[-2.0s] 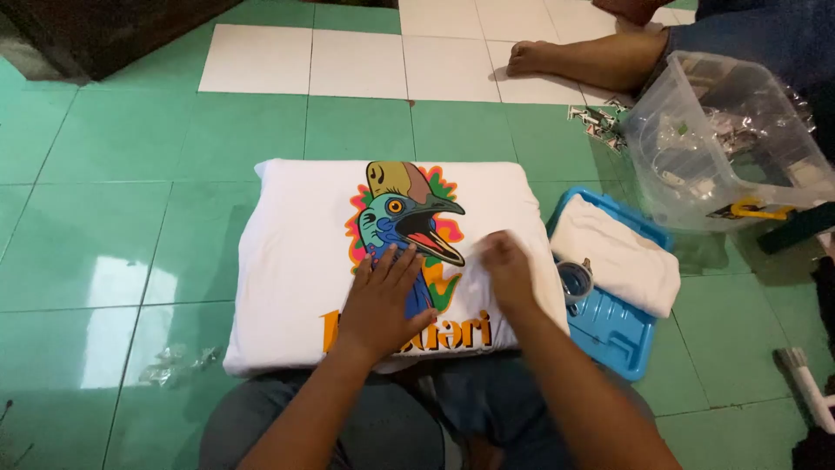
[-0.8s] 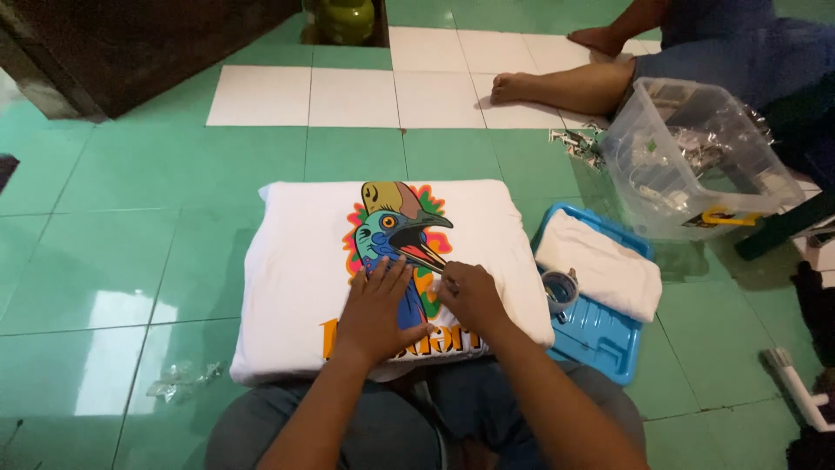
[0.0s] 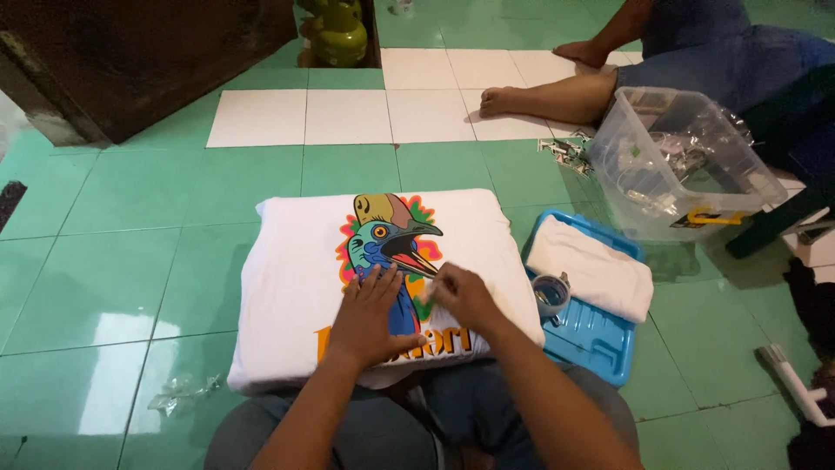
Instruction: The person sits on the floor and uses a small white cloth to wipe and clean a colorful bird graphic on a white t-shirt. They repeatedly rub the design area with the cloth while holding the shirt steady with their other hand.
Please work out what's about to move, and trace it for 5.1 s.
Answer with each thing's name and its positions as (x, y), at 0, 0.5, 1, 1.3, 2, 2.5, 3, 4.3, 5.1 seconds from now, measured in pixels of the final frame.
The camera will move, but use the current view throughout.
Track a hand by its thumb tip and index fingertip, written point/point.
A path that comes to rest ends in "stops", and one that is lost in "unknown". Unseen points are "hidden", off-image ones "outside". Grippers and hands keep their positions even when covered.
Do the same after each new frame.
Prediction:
small translucent white wipe: (428, 290) (423, 305) (417, 317) (421, 309) (448, 276) (415, 310) (412, 299) (413, 285) (433, 254)
right hand: (434, 290)/(434, 288) (423, 308)/(431, 302) (417, 314)/(424, 311) (427, 303)/(426, 300) (449, 282)/(443, 279) (415, 308)/(424, 305) (412, 301)/(419, 297) (413, 288)/(418, 284) (439, 256)/(436, 256)

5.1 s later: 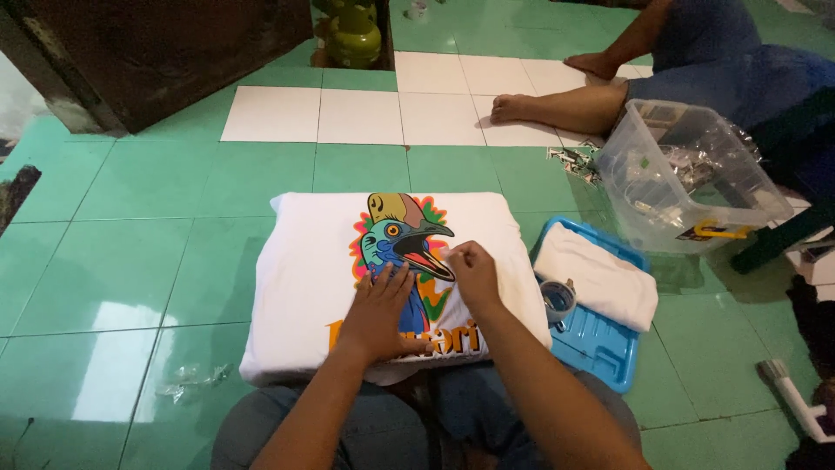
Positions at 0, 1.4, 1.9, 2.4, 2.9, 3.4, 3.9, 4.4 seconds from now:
small translucent white wipe: (445, 253) (454, 251) (419, 271) (422, 268) (422, 270) (447, 252) (418, 269) (420, 267)
left hand: (436, 349)/(412, 278) (437, 349)/(412, 279) (410, 292)/(390, 268) (412, 293)/(417, 270) (415, 292)/(402, 253) (419, 301)/(400, 257) stops
right hand: (451, 256)/(448, 255) (456, 258)/(453, 254) (421, 274)/(426, 271) (424, 273)/(427, 270) (422, 275)/(427, 269) (458, 252)/(454, 250) (422, 273)/(428, 270) (423, 271)/(427, 270)

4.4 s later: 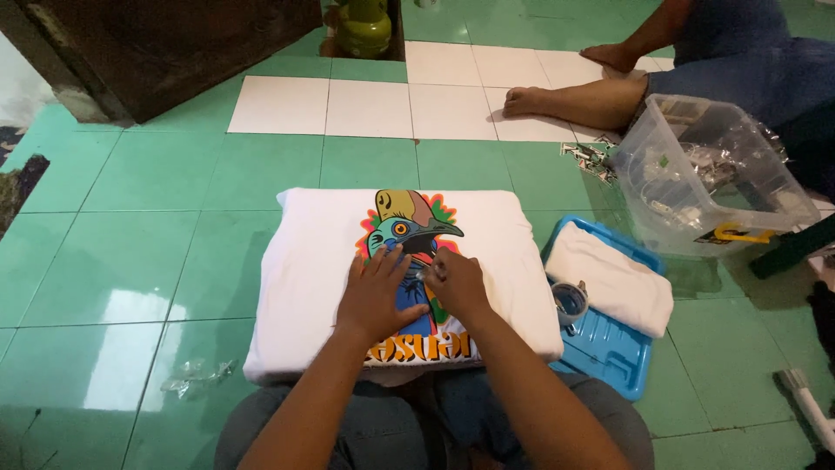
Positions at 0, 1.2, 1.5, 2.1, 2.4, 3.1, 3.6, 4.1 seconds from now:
small translucent white wipe: (429, 269) (424, 256) (435, 241) (417, 245) (417, 245) (448, 224) (419, 242) (423, 220)
right hand: (431, 273)/(436, 272) (423, 255)/(432, 255) (442, 241)/(443, 241) (419, 238)/(426, 247) (419, 240)/(425, 245) (455, 222)/(452, 224) (424, 241)/(429, 243) (425, 222)/(431, 218)

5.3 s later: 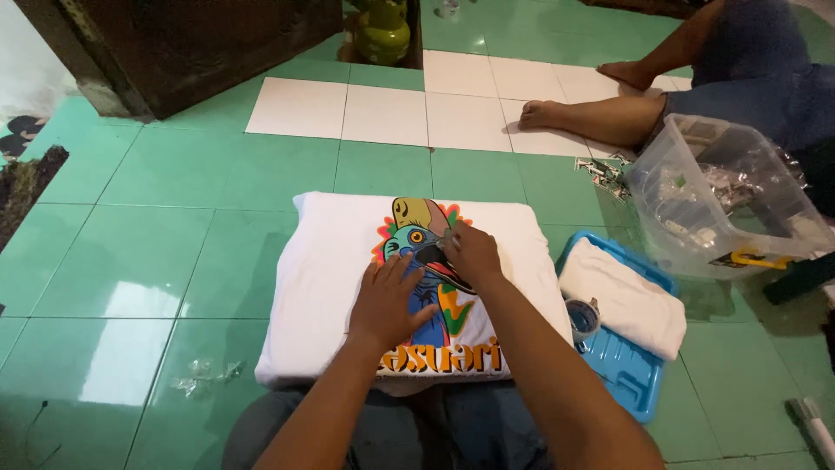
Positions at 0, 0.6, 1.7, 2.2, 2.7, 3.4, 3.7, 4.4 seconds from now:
small translucent white wipe: (445, 244) (455, 253) (496, 230) (455, 290) (456, 296) (421, 300) (411, 315) (417, 314)
left hand: (436, 304)/(422, 274) (437, 304)/(423, 274) (433, 312)/(413, 272) (420, 317)/(397, 280) (420, 319)/(397, 279) (413, 335)/(378, 280) (405, 335)/(373, 285) (408, 337)/(377, 289)
right hand: (443, 243)/(456, 242) (453, 253)/(463, 251) (500, 235)/(501, 226) (459, 298)/(457, 290) (457, 295)/(456, 286) (428, 298)/(430, 291) (413, 317)/(418, 309) (428, 309)/(424, 302)

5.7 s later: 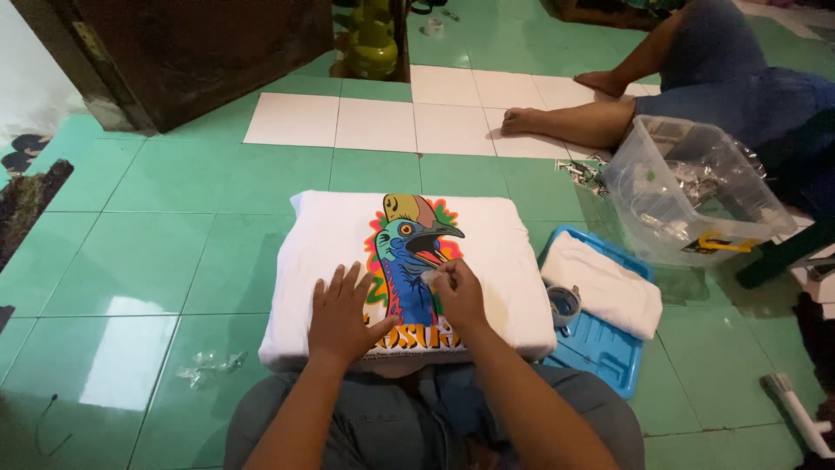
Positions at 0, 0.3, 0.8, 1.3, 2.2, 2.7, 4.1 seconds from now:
small translucent white wipe: (432, 277) (414, 294) (414, 296) (414, 295) (423, 282) (424, 284) (416, 301)
right hand: (439, 279)/(436, 274) (416, 294)/(419, 291) (417, 294)/(419, 292) (418, 289)/(419, 290) (432, 280)/(428, 279) (433, 281)/(431, 282) (416, 298)/(416, 297)

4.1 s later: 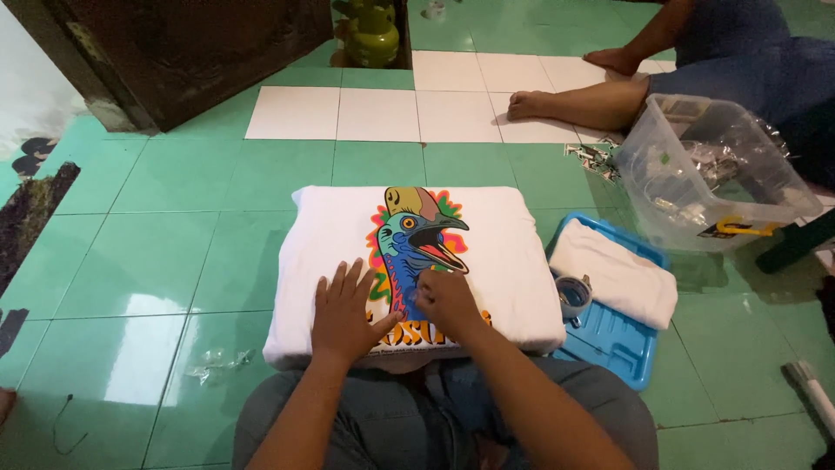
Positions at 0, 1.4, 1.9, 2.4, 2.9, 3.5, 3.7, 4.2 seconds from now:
small translucent white wipe: (420, 296) (457, 261) (441, 280) (436, 292) (444, 296) (458, 284) (484, 268) (487, 269)
right hand: (420, 293)/(420, 292) (465, 265)/(460, 259) (447, 277)/(443, 275) (437, 294)/(435, 287) (448, 295)/(450, 290) (463, 284)/(462, 282) (492, 269)/(487, 268) (495, 272)/(491, 269)

